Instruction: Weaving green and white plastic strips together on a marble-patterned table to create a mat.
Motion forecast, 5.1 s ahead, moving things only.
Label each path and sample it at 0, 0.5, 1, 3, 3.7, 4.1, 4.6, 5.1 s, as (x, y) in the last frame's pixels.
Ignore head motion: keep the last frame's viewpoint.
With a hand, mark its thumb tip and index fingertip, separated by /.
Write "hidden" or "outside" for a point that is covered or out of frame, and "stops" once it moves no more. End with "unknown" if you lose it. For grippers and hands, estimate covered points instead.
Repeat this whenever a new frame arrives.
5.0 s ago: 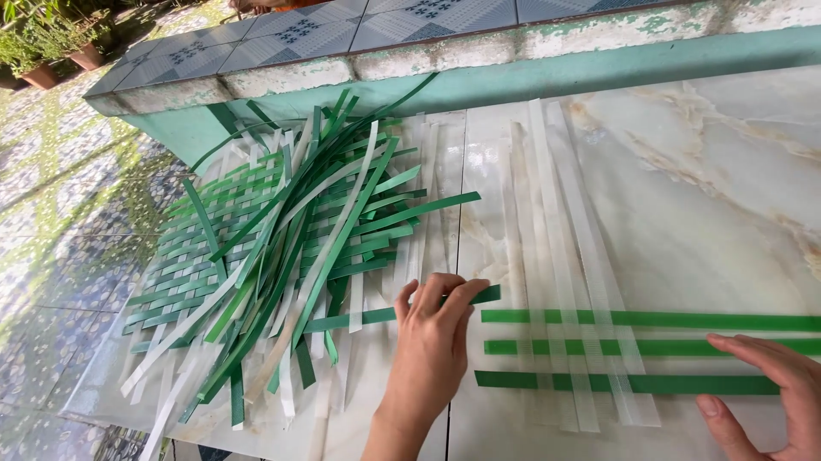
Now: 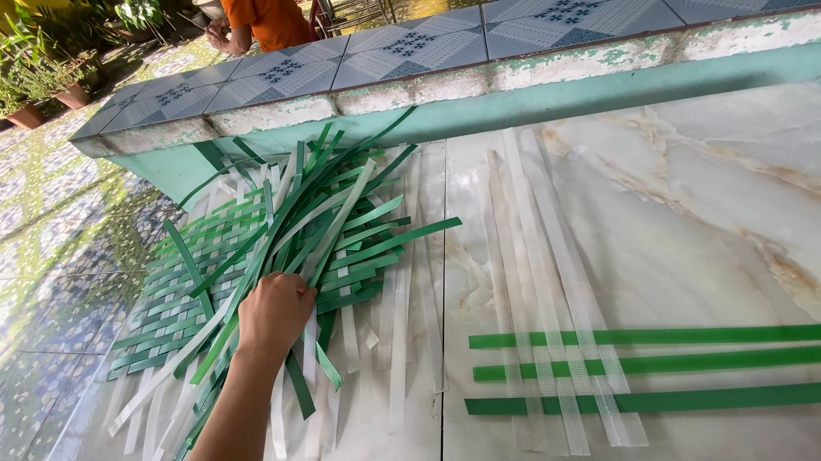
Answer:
green plastic strip: (308, 275) (323, 333) (458, 341) (655, 297) (655, 305) (740, 326) (809, 298) (791, 299)
left hand: (309, 290)/(306, 296) (328, 294)/(342, 313) (481, 369)/(473, 388) unknown

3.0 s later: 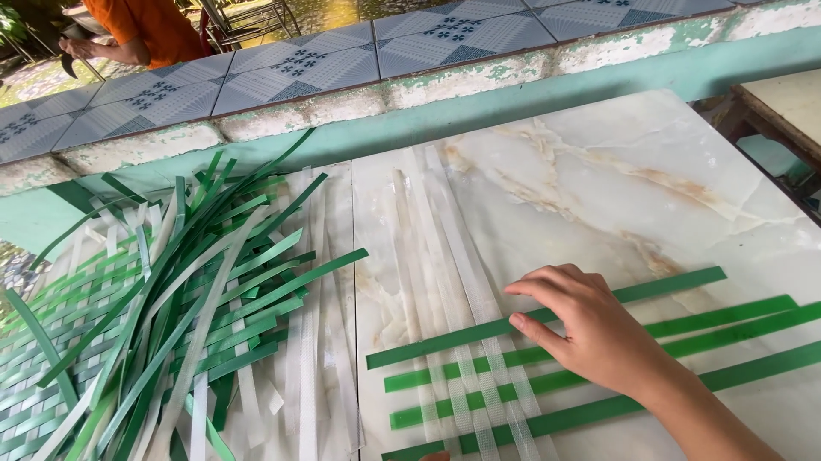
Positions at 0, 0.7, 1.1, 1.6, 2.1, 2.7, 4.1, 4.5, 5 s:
green plastic strip: (552, 314) (554, 320) (613, 356) (677, 297) (664, 298) (637, 298) (649, 306) (647, 296) (640, 301)
right hand: (514, 321)/(506, 298) (526, 333)/(538, 336) (626, 336)/(649, 351) (608, 298)/(648, 320) (595, 305)/(645, 328) (533, 303)/(578, 325) (499, 354)/(485, 336) stops

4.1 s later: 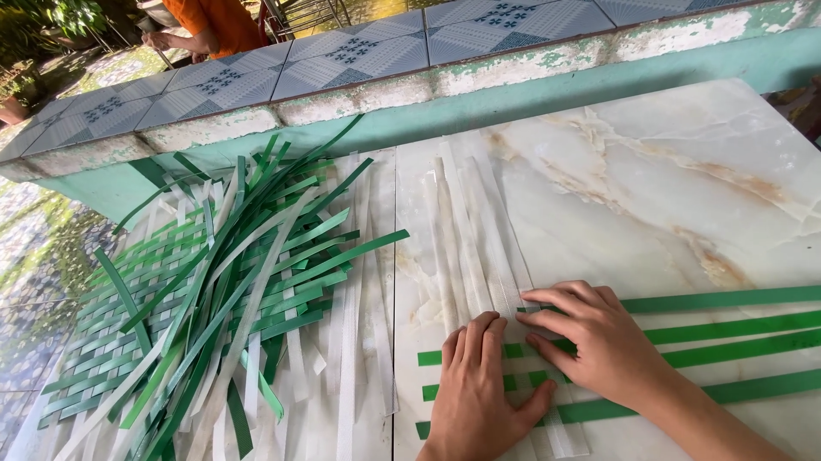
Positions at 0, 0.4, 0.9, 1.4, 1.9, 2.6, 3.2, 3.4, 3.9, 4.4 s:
left hand: (549, 378)/(509, 321) (543, 377)/(523, 329) (542, 377)/(512, 324) (532, 367)/(497, 312) (497, 348)/(507, 313) (475, 253)/(471, 258) (484, 250)/(467, 250) (485, 266)/(473, 253) (495, 267)/(486, 252) (492, 267)/(471, 250)

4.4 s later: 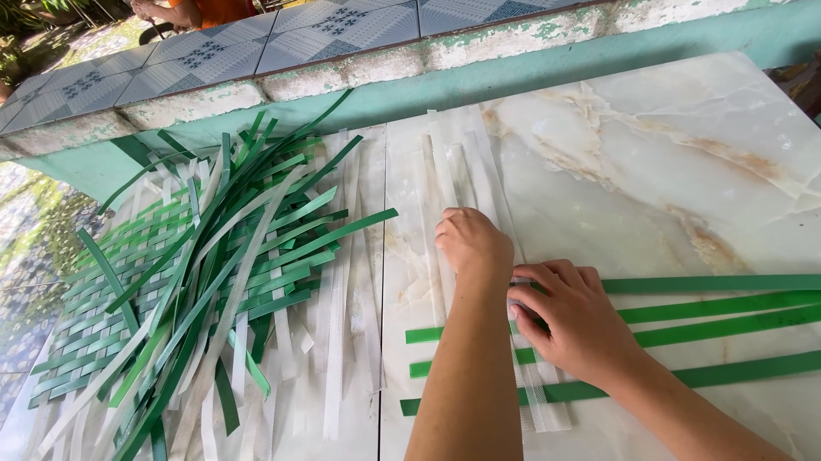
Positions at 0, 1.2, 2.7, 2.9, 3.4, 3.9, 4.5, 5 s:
green plastic strip: (680, 284) (673, 282) (667, 281) (662, 279) (651, 276) (658, 279) stops
left hand: (482, 246)/(461, 230) (472, 226)/(465, 242) (482, 316)/(473, 309) (484, 320)/(472, 317) (487, 319)/(471, 302) (489, 320)/(460, 293) (487, 307)/(446, 273) (457, 270)/(447, 267)
right hand: (519, 310)/(514, 302) (518, 314)/(520, 299) (578, 300)/(562, 285) (578, 297)/(561, 287) (569, 296)/(551, 286) (549, 308)/(537, 278) (503, 351)/(495, 309) (506, 352)/(499, 318)

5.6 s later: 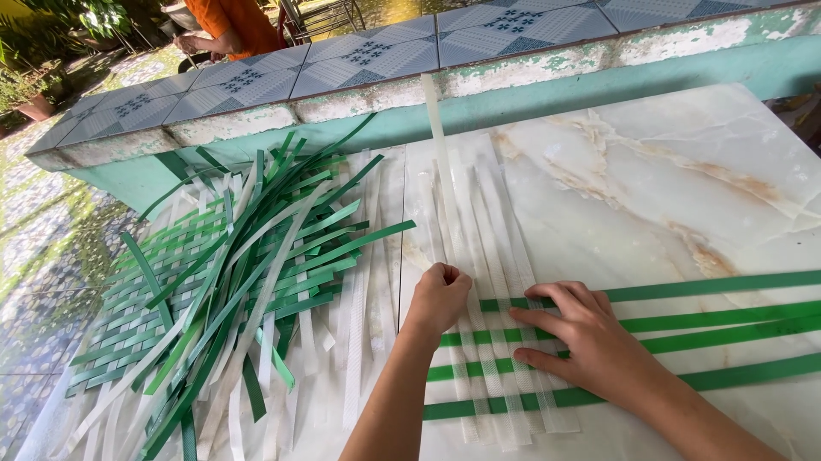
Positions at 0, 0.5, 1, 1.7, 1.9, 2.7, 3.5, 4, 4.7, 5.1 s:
green plastic strip: (665, 289) (665, 289) (656, 291) (637, 289) (637, 287) (625, 287) (634, 286) (617, 290) (612, 292) (611, 295)
translucent white plastic strip: (462, 262) (463, 261) (466, 270) (464, 291) stops
translucent white plastic strip: (448, 292) (448, 292) (448, 292) (448, 292) (448, 292) (438, 292) (440, 286) (439, 294) (441, 294) (436, 303)
left hand: (460, 279)/(463, 285) (487, 301)/(460, 290) (487, 305)/(461, 290) (430, 282)/(450, 262) (442, 275)/(427, 256) (434, 289)/(415, 270) (451, 287)/(433, 287) (461, 304)/(432, 290) (458, 298)/(433, 287) (458, 323)/(433, 295)
right hand: (519, 355)/(510, 317) (526, 349)/(515, 297) (524, 365)/(556, 297) (522, 362)/(541, 279) (522, 359)/(540, 283) (521, 357)/(537, 292) (517, 362)/(532, 297) (515, 363)/(532, 290) stops

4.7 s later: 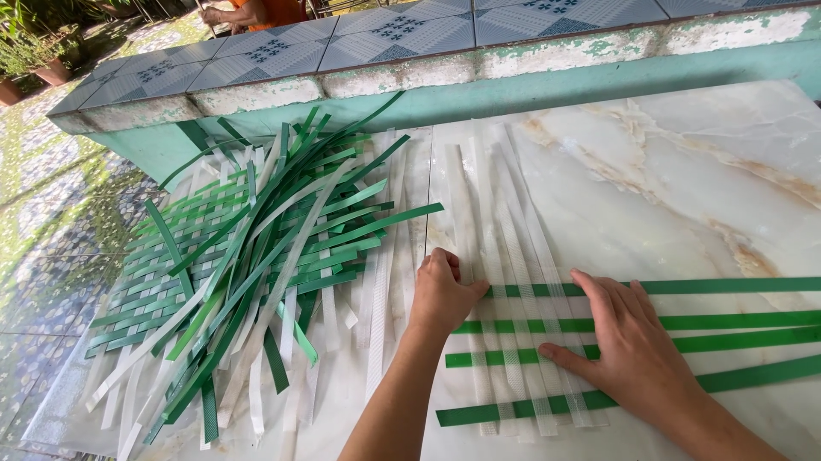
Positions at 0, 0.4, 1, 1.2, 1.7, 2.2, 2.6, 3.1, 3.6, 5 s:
green plastic strip: (652, 287) (651, 290) (638, 288) (643, 286) (633, 286) (642, 297) (643, 298) (640, 298) (637, 317) (630, 309)
dark green plastic strip: (635, 393) (635, 393) (632, 393) (635, 394) (631, 394) (637, 387) (629, 429) (630, 420) (631, 389) (627, 389)
left hand: (484, 284)/(458, 272) (489, 308)/(461, 280) (474, 432)/(470, 295) (473, 433)/(471, 308) (469, 428)/(471, 309) (473, 401)/(466, 305) (470, 396)/(465, 301) (471, 396)/(468, 308) (470, 394)/(470, 306) (473, 394)/(476, 361)
right hand: (542, 352)/(571, 273) (544, 356)/(569, 277) (545, 356)/(562, 277) (546, 354)/(570, 276) (545, 355)/(560, 279) (564, 356)/(567, 277) (612, 441)/(580, 291) (620, 433)/(576, 294) (618, 398)/(582, 306) (625, 395)/(591, 356)

